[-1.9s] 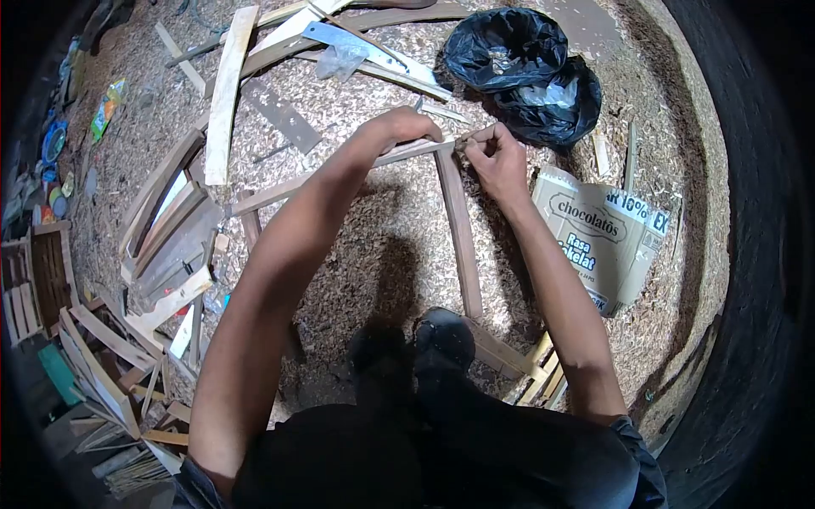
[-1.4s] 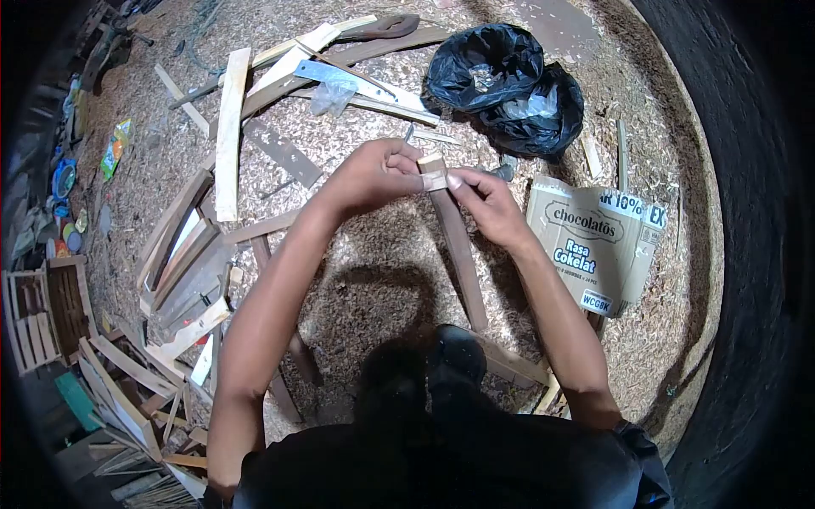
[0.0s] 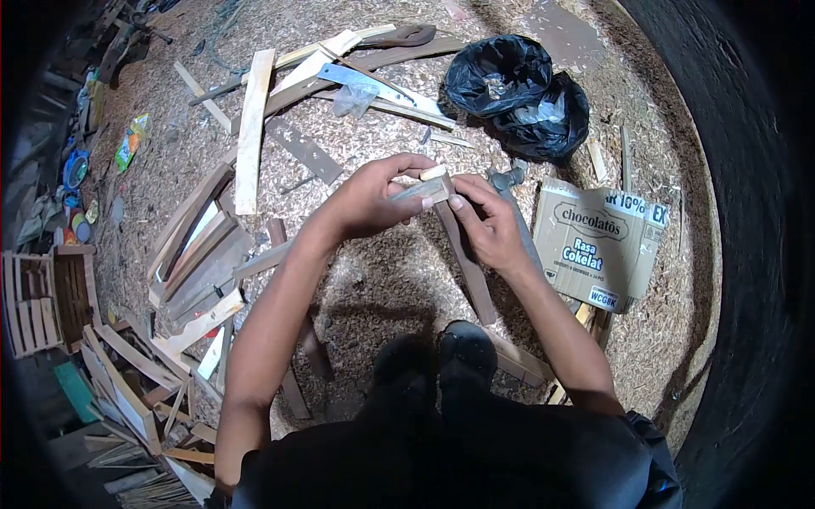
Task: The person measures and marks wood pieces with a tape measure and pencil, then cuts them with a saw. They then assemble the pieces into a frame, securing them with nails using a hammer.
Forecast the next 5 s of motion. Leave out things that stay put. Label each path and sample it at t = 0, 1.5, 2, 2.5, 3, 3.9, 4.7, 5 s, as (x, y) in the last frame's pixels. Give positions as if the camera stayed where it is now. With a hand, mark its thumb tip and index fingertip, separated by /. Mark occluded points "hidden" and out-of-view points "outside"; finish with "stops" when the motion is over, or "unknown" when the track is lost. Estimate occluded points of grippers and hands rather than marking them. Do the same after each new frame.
light wooden crossbar: (287, 252) (292, 248) (296, 245) (297, 235) (292, 236) (313, 224) (342, 207) (338, 198)
left hand: (427, 202)/(434, 167) (425, 210)/(436, 171) (427, 226)/(440, 176) (415, 230)/(440, 179) (422, 212)/(432, 168) (432, 165)/(435, 154) (262, 246)/(256, 233) (262, 230)/(257, 222)

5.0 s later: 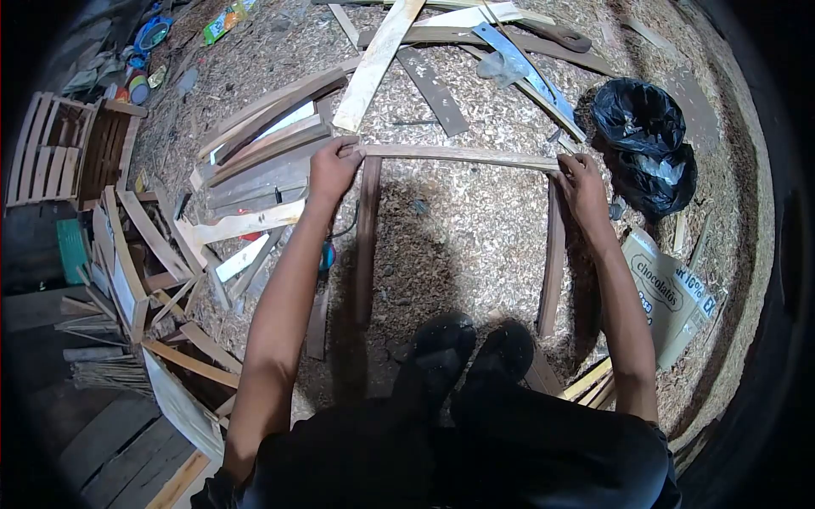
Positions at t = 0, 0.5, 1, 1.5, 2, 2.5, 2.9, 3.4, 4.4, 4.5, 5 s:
light wooden crossbar: (458, 154) (472, 156) (484, 156) stops
left hand: (360, 152)/(356, 141) (360, 150)/(359, 150) (376, 155)/(363, 149) (373, 156)/(363, 150) (369, 148)/(362, 147) (369, 140)/(361, 141) (384, 150)/(364, 132) (383, 152)/(368, 130) (381, 154)/(364, 135) stops
right hand: (559, 172)/(562, 157) (572, 167)/(574, 172) (553, 188)/(572, 184) (559, 189)/(575, 187) (568, 176)/(581, 174) (562, 175)/(581, 172) (560, 178)/(582, 168) (561, 181)/(579, 167) (560, 180)/(575, 179) stops

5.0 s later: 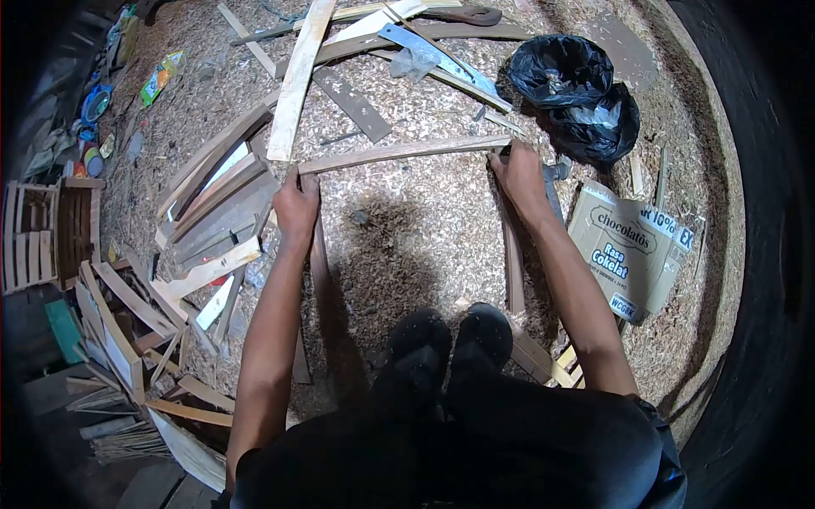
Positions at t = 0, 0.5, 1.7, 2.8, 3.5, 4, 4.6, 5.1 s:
light wooden crossbar: (405, 150) (405, 151) (379, 137) stops
dark wooden frame leg: (512, 235) (513, 237) (535, 219) stops
dark wooden frame leg: (320, 263) (318, 264) (385, 257) stops
black plastic bag: (595, 127) (595, 127) (595, 127) (582, 133) (599, 122) (601, 113) (605, 113) (562, 158)
black plastic bag: (559, 71) (559, 71) (571, 60) (566, 65) stops
clear plastic bag: (599, 116) (599, 116) (599, 116) (599, 116) (619, 145) (616, 152) (617, 185) (624, 136)
left hand: (312, 177)/(295, 167) (315, 179)/(294, 167) (552, 78)/(553, 60) (583, 131)/(596, 87) (588, 120)/(593, 112) (590, 119)/(591, 112) (606, 143)/(612, 145) (601, 85)/(603, 92)
right hand: (494, 156)/(510, 152) (495, 157)/(510, 152) (554, 78)/(556, 77) (623, 122)/(626, 114) (619, 148)/(609, 142) (625, 116)/(614, 126) (618, 111)/(629, 111) (616, 129)/(611, 126)

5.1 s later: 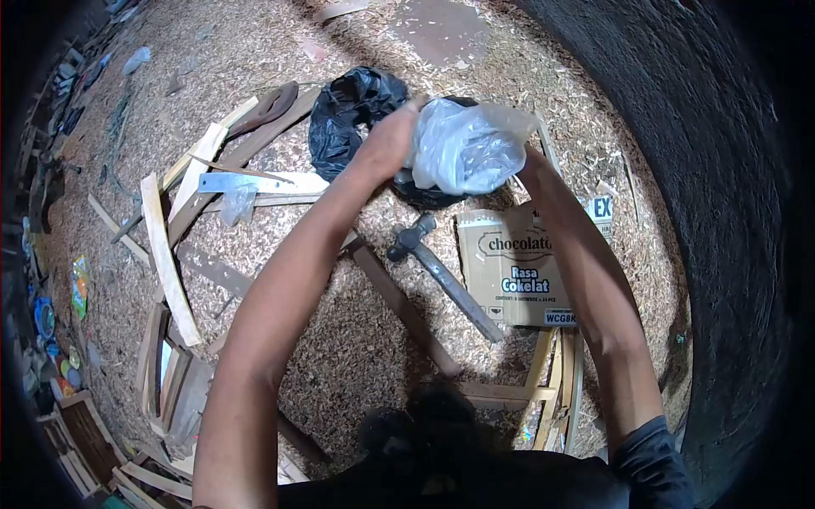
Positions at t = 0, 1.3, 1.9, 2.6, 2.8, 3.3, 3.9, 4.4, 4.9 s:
black plastic bag: (433, 188) (454, 159) (453, 166) (449, 166) (449, 168) (449, 169) (452, 156) (438, 175) (444, 181)
black plastic bag: (353, 117) (353, 117) (353, 117) (353, 117) (353, 117) (353, 117) (355, 108) (378, 115) (378, 115)
clear plastic bag: (467, 148) (421, 225) (400, 236) (396, 236) (392, 237) (391, 241) (418, 201) (450, 114) (490, 115)
left hand: (410, 110)/(423, 109) (424, 186)/(425, 135) (411, 198)/(436, 148) (411, 198)/(432, 153) (412, 199)/(431, 155) (412, 197)/(429, 159) (419, 132)/(398, 114) (386, 112)/(395, 116) (418, 165)/(414, 153)
right hand: (454, 147)/(449, 143) (463, 159)/(460, 150) (464, 183)/(463, 146) (457, 151)/(453, 144) (458, 162)/(452, 148) (459, 168)/(453, 152) (439, 188)/(434, 123) (441, 129)/(446, 104) (443, 132)/(447, 111)

